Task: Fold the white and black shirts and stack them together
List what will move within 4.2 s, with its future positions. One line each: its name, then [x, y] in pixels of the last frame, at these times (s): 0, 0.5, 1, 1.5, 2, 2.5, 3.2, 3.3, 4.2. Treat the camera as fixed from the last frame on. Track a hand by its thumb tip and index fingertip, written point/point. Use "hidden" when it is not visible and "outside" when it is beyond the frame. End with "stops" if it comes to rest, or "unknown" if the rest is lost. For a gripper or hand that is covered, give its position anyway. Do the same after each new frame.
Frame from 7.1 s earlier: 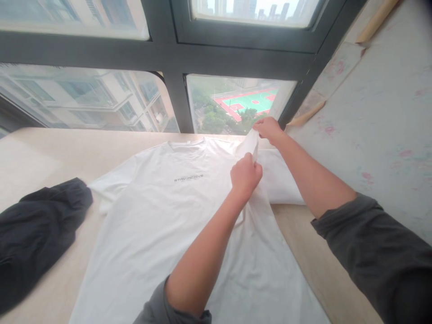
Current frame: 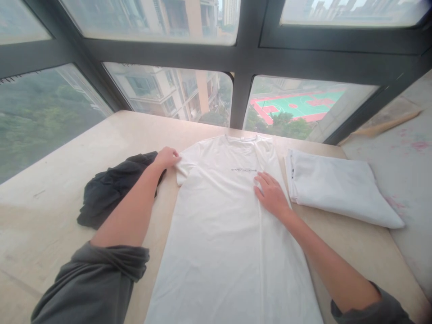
left hand: [181, 159]/[179, 158] [180, 165]/[177, 163] [180, 160]/[175, 160] [181, 147]/[177, 148] [197, 159]/[194, 153] [189, 178]/[187, 172] [190, 187]/[196, 183] [191, 194]/[197, 188] [185, 188]/[185, 180]
right hand: [257, 187]/[254, 179] [257, 187]/[254, 179] [257, 187]/[254, 179] [258, 187]/[254, 179] [257, 187]/[254, 180] [224, 155]/[221, 151] [205, 145]/[202, 144] [205, 146]/[201, 144] [204, 149]/[206, 145]

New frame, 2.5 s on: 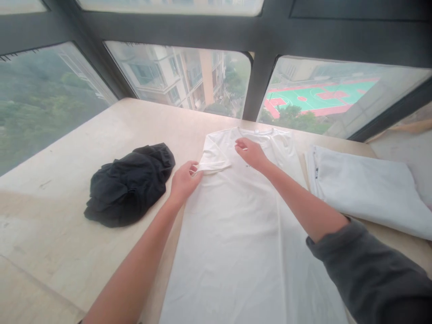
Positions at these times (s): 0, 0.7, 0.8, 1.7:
left hand: [200, 173]/[198, 166] [201, 183]/[207, 178] [203, 191]/[209, 185] [195, 183]/[196, 174]
right hand: [238, 148]/[235, 144] [216, 137]/[212, 136] [215, 138]/[211, 136] [215, 141]/[217, 137]

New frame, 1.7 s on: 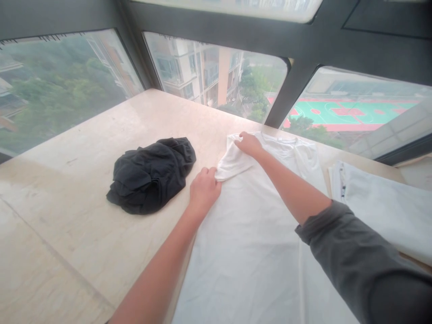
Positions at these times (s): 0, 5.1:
white T-shirt with small chest lettering: [260, 229] [291, 262]
left hand: [215, 181]/[216, 172] outside
right hand: [238, 142]/[239, 138] outside

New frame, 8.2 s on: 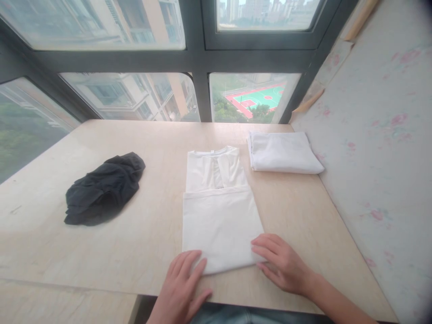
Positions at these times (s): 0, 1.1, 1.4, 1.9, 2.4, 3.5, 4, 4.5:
white T-shirt with small chest lettering: [219, 212] [225, 252] [222, 220] [220, 215] [218, 207] [218, 208] [216, 211] [221, 212]
right hand: [262, 261]/[252, 251] [291, 273]/[285, 276] [253, 184]/[250, 183] [243, 179]/[242, 175] [241, 173]/[238, 168] [240, 197]/[245, 184] [245, 196]/[247, 200] [253, 195]/[248, 199]

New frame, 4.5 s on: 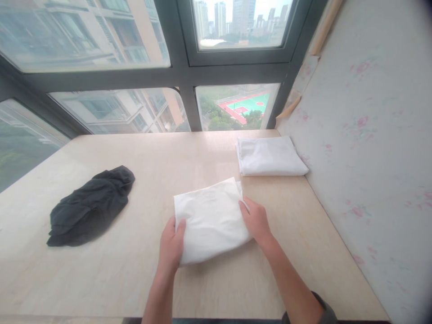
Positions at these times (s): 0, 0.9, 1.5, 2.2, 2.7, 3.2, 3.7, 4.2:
white T-shirt with small chest lettering: [212, 221] [265, 150] [267, 151] [271, 154] stops
left hand: [184, 219]/[185, 216] [251, 152]/[246, 150] [254, 161]/[251, 153] [246, 188]/[241, 174] [227, 234]/[227, 216] [230, 234]/[230, 215] [231, 235]/[232, 215] [233, 237]/[233, 217]
right hand: [242, 202]/[238, 206] [288, 153]/[295, 150] [293, 153]/[291, 147] [288, 169]/[291, 163] [250, 231]/[244, 214] [236, 232]/[230, 215] stops

